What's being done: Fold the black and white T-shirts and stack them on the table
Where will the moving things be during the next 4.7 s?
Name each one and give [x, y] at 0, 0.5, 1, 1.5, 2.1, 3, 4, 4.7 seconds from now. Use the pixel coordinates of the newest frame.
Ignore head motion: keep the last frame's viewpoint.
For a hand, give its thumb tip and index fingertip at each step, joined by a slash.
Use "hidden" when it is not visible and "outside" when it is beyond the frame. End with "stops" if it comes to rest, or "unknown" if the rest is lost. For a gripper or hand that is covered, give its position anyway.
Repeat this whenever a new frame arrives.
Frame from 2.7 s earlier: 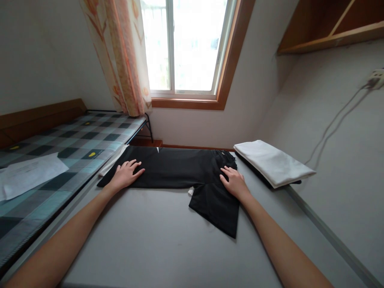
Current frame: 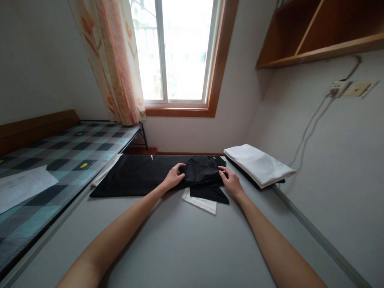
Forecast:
black Nike T-shirt: [165, 173] [164, 173] [165, 173] [165, 172] [164, 173] [163, 174] [167, 175] [166, 184]
plain black T-shirt: [211, 194] [211, 194] [211, 194] [211, 194] [211, 194] [211, 194] [211, 194] [214, 211]
white T-shirt: [200, 203] [200, 203] [200, 203] [200, 203] [200, 203] [200, 203] [200, 203] [205, 223]
left hand: [185, 175]/[186, 166] [186, 182]/[187, 169] [194, 187]/[194, 185] [192, 187]/[193, 188] [193, 188]/[191, 189] [192, 186]/[192, 175] [142, 166]/[140, 159] [138, 178]/[136, 168]
right hand: [220, 172]/[218, 168] [220, 172]/[218, 170] [221, 172]/[218, 171] [220, 176]/[217, 175] [222, 177]/[219, 177] [206, 181]/[207, 172] [209, 179]/[209, 170] [214, 192]/[214, 181]

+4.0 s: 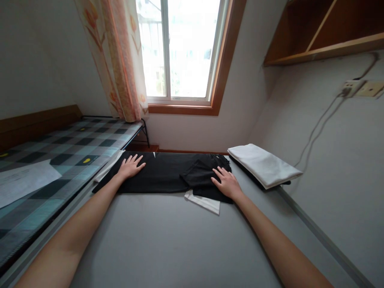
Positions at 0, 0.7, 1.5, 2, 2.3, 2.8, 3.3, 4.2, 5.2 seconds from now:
black Nike T-shirt: [170, 173] [168, 182] [169, 183] [166, 180] [167, 178] [169, 183] [167, 182] [171, 166] [174, 168]
plain black T-shirt: [213, 195] [218, 211] [221, 215] stops
white T-shirt: [203, 202] [208, 223] stops
left hand: [145, 164]/[142, 156] [141, 175]/[138, 165] [163, 188]/[168, 184] [192, 205]/[195, 205] [189, 206]/[192, 202] [117, 215]/[127, 200] [88, 211]/[97, 203] [122, 161]/[120, 162] [141, 180]/[142, 177]
right hand: [212, 178]/[213, 169] [218, 192]/[218, 181] [225, 193]/[220, 189] [236, 197]/[225, 190] [239, 201]/[228, 193] [236, 194]/[231, 192] [237, 192]/[232, 189] [222, 165]/[222, 164] [220, 178]/[217, 173]

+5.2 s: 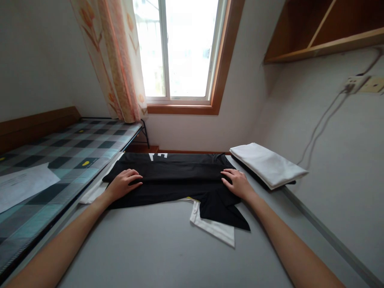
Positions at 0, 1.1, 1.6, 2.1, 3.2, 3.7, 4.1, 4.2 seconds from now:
black Nike T-shirt: [176, 170] [176, 172] [174, 183] [174, 183] [174, 180] [174, 180] [174, 194] [174, 196]
plain black T-shirt: [176, 192] [176, 192] [172, 220] [172, 218] [171, 219] [172, 222] [171, 253] [171, 255]
white T-shirt: [212, 227] [212, 227] [207, 282] [207, 278] [203, 279] [203, 281] outside outside
left hand: [142, 183]/[142, 180] [121, 183]/[122, 184] [106, 199]/[110, 198] [136, 189]/[139, 176] [150, 169]/[149, 161] [149, 172]/[148, 162] [144, 184]/[144, 172] [144, 185]/[144, 173]
right hand: [223, 179]/[220, 174] [236, 182]/[230, 181] [246, 208]/[238, 203] [217, 202]/[214, 186] [204, 170]/[206, 163] unknown

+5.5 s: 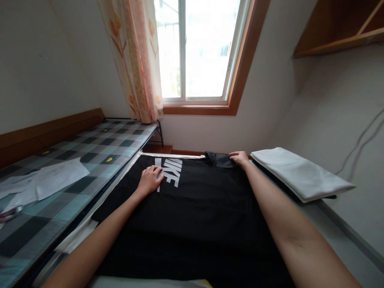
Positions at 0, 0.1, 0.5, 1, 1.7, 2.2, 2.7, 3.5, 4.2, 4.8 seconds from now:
left hand: [163, 174]/[163, 170] [163, 174]/[163, 169] [163, 174]/[163, 169] [162, 174]/[162, 170] [201, 165]/[201, 163] [204, 173]/[205, 167] [207, 169]/[211, 166] [219, 182]/[220, 173] [173, 177]/[171, 168] [176, 175]/[173, 166]

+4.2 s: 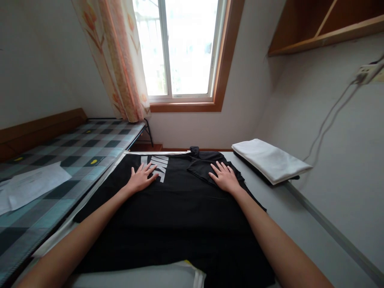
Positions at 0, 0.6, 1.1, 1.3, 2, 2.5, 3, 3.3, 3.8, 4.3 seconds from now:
black Nike T-shirt: [176, 190] [180, 186] [180, 187] [179, 187] [179, 186] [176, 192] [175, 194] [175, 195] [170, 194] [171, 197]
left hand: [159, 173]/[158, 165] [162, 171]/[160, 162] [143, 158]/[147, 153] [140, 156]/[144, 153] [121, 158]/[124, 157] [108, 170]/[110, 170] [103, 187]/[104, 187] [123, 190]/[125, 187] [195, 196]/[197, 192] [179, 196]/[193, 192]

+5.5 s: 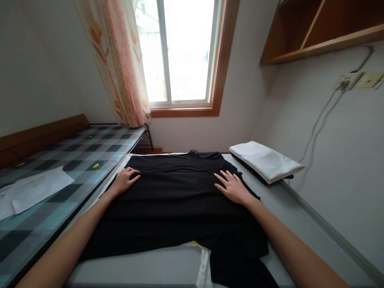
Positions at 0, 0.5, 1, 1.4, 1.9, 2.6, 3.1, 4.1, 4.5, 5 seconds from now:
left hand: [140, 176]/[140, 174] [135, 176]/[135, 176] [135, 175]/[135, 175] [137, 171]/[137, 171] [164, 173]/[163, 173] [200, 183]/[203, 182] [203, 193]/[204, 190] unknown
right hand: [215, 185]/[214, 175] [244, 173]/[244, 169] [238, 177]/[236, 170] [236, 174]/[234, 169] [237, 183]/[237, 180] [243, 181]/[239, 181] [237, 179]/[233, 180] [218, 183]/[218, 173] stops

